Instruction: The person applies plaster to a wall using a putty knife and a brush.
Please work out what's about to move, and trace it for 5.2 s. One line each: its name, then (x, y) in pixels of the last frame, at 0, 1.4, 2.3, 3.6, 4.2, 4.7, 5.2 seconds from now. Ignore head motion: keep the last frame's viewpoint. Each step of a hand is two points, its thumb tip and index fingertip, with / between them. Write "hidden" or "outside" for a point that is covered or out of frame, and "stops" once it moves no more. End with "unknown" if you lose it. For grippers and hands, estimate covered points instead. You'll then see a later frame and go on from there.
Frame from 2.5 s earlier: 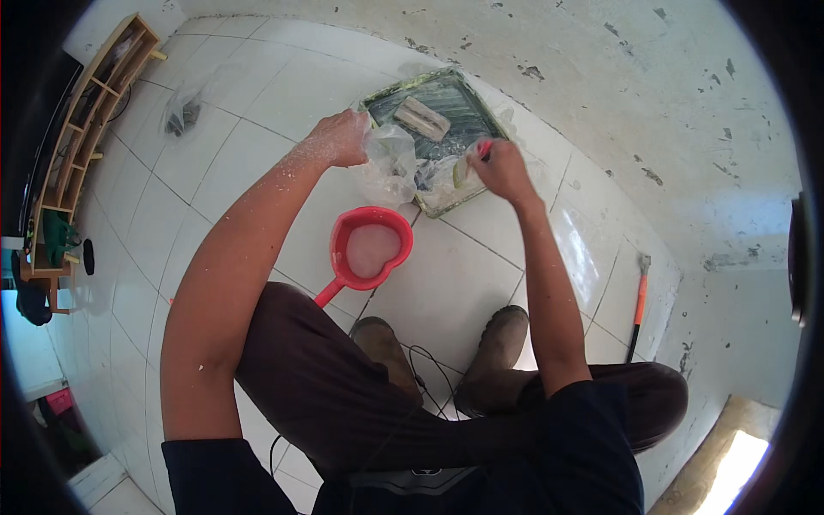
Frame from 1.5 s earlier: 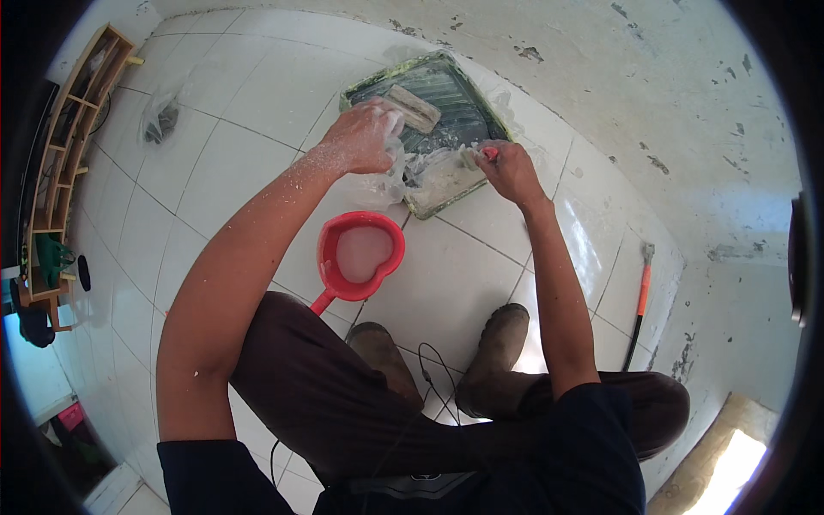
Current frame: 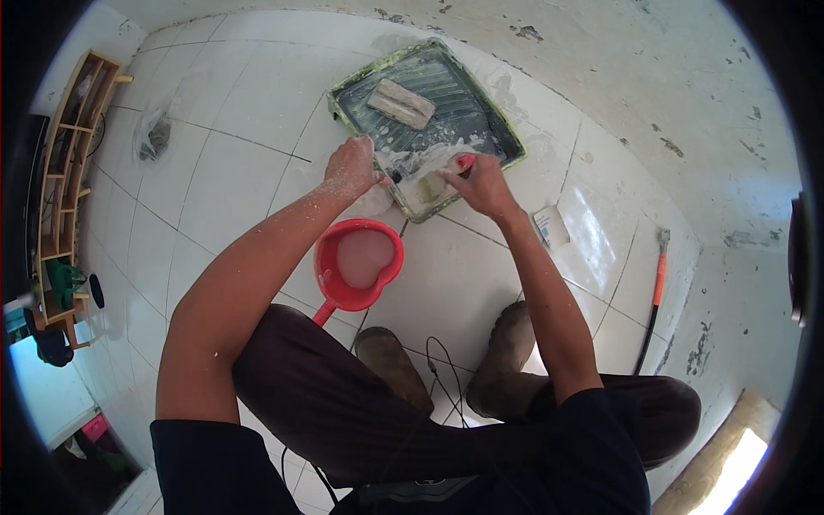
paintbrush with red-tipped handle: (447, 175) (432, 181) (444, 165) (446, 176) (427, 185) (464, 178) (464, 164)
right hand: (443, 173)/(463, 175) (428, 182)/(443, 184) (438, 164)/(454, 171) (444, 169)/(458, 174) (423, 187)/(436, 187) (459, 174)/(466, 174) (461, 162)/(467, 164)

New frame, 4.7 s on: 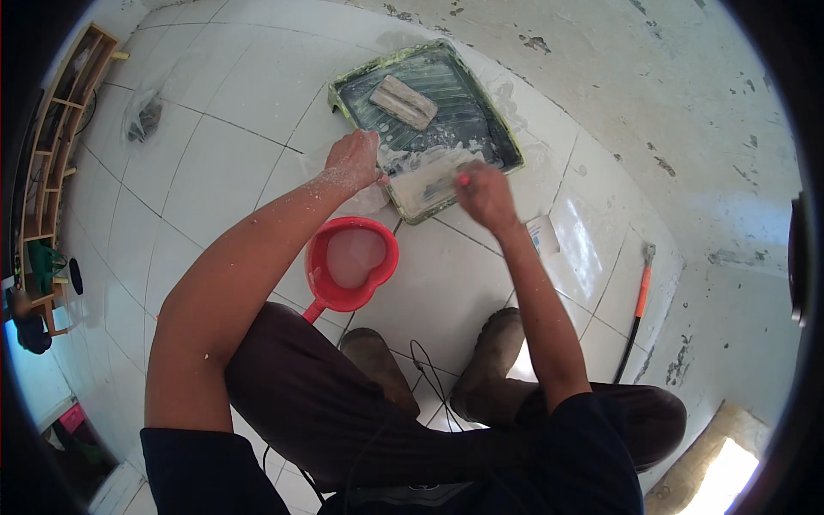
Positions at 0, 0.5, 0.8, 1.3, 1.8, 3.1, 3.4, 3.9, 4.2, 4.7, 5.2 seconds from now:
paintbrush with red-tipped handle: (460, 183) (462, 169) (441, 176) (429, 187) (459, 176) (451, 181) (457, 177) (466, 177) (478, 166) (432, 184) (464, 170)
right hand: (455, 178)/(462, 179) (459, 167)/(465, 169) (440, 178)/(444, 180) (431, 184)/(444, 186) (461, 164)/(471, 173) (457, 168)/(468, 177) (463, 166)/(473, 175) (470, 167)/(482, 178) (473, 161)/(487, 171) (434, 177)/(447, 184) (466, 160)/(475, 170)

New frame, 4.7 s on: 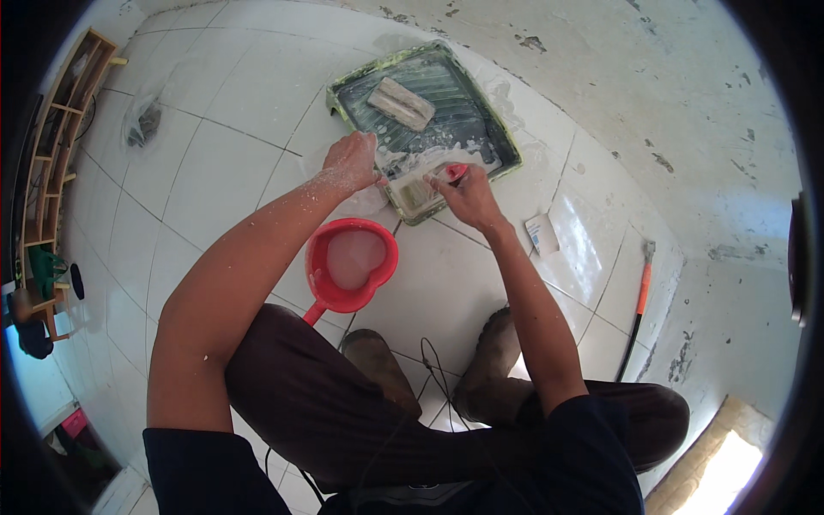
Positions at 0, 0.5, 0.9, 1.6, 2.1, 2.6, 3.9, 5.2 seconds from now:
paintbrush with red-tipped handle: (434, 184) (465, 170) (452, 178) (438, 193) (435, 193) (458, 178) (471, 177) (471, 162)
right hand: (435, 177)/(448, 183) (467, 160)/(476, 170) (453, 165)/(462, 173) (433, 193)/(438, 192) (434, 194)/(439, 192) (461, 168)/(466, 177) (473, 168)/(481, 180) (467, 160)/(469, 158)

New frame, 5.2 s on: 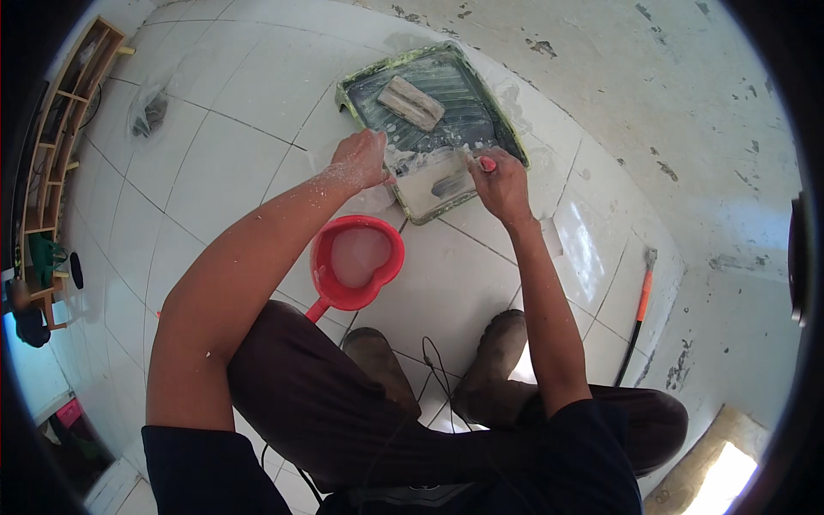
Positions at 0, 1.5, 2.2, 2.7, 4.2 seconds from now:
paintbrush with red-tipped handle: (475, 164) (466, 194) stops
clear plastic bag of white powder: (372, 194) (338, 160) (338, 148) (333, 162) (345, 172)
left hand: (390, 184)/(372, 151) (326, 161)/(336, 122) (315, 143)/(324, 140) (299, 169)/(313, 175) (302, 152)/(318, 131)
right hand: (472, 162)/(474, 160) (368, 181)/(365, 177) (350, 176)/(348, 173) (339, 189)/(341, 191) (393, 156)/(407, 148)

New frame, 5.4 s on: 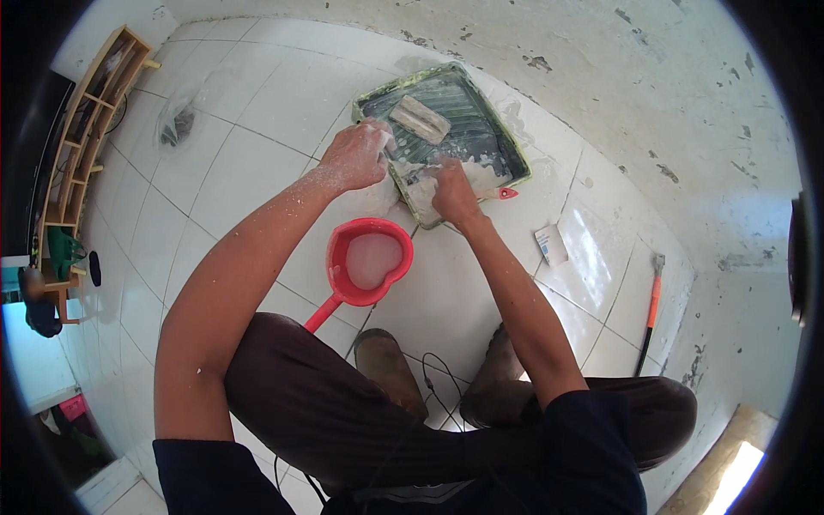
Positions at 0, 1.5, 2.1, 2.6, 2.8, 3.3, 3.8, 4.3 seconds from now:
paintbrush with red-tipped handle: (479, 196) (447, 179) (439, 178) (445, 177) (447, 183) (442, 184) (436, 180) (446, 181)
clear plastic bag of white powder: (375, 188) (372, 200) (366, 201) stops
left hand: (371, 157)/(378, 152) (385, 185)/(379, 166) (371, 180)/(367, 160) stops
right hand: (429, 176)/(429, 170) (446, 183)/(459, 184) (441, 181)/(456, 188) (441, 178)/(452, 190) (444, 178)/(452, 190) (447, 178)/(458, 189) (434, 186)/(448, 193) (442, 177)/(455, 188)

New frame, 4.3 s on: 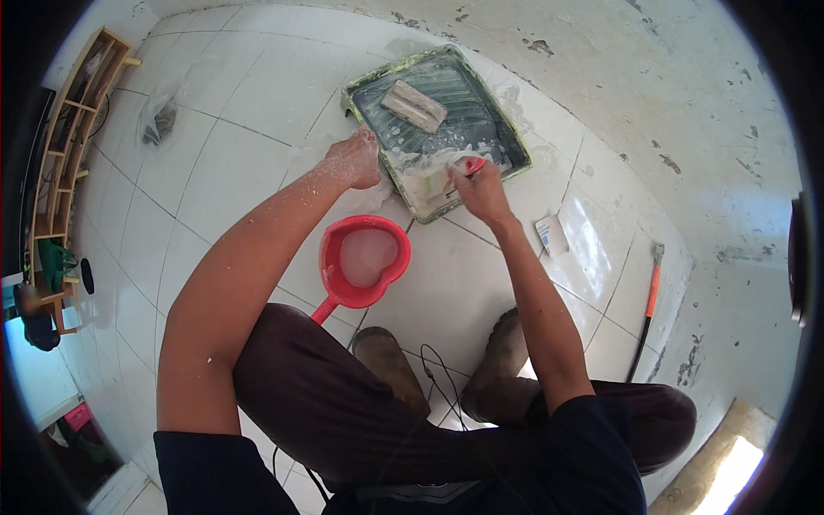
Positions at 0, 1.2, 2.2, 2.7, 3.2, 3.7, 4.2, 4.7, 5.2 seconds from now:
paintbrush with red-tipped handle: (455, 176) (442, 185) (453, 180) (466, 167) (438, 185) (451, 172) (449, 170) (438, 190) (428, 181)
left hand: (367, 171)/(364, 134) (363, 186)/(374, 144) stops
right hand: (447, 167)/(460, 178) (440, 195)/(430, 182) (446, 175)/(461, 182) (460, 162)/(474, 170) (437, 188)/(447, 190) (446, 168)/(453, 181) (447, 170)/(456, 181) (434, 188)/(451, 190) (428, 185)/(442, 186)

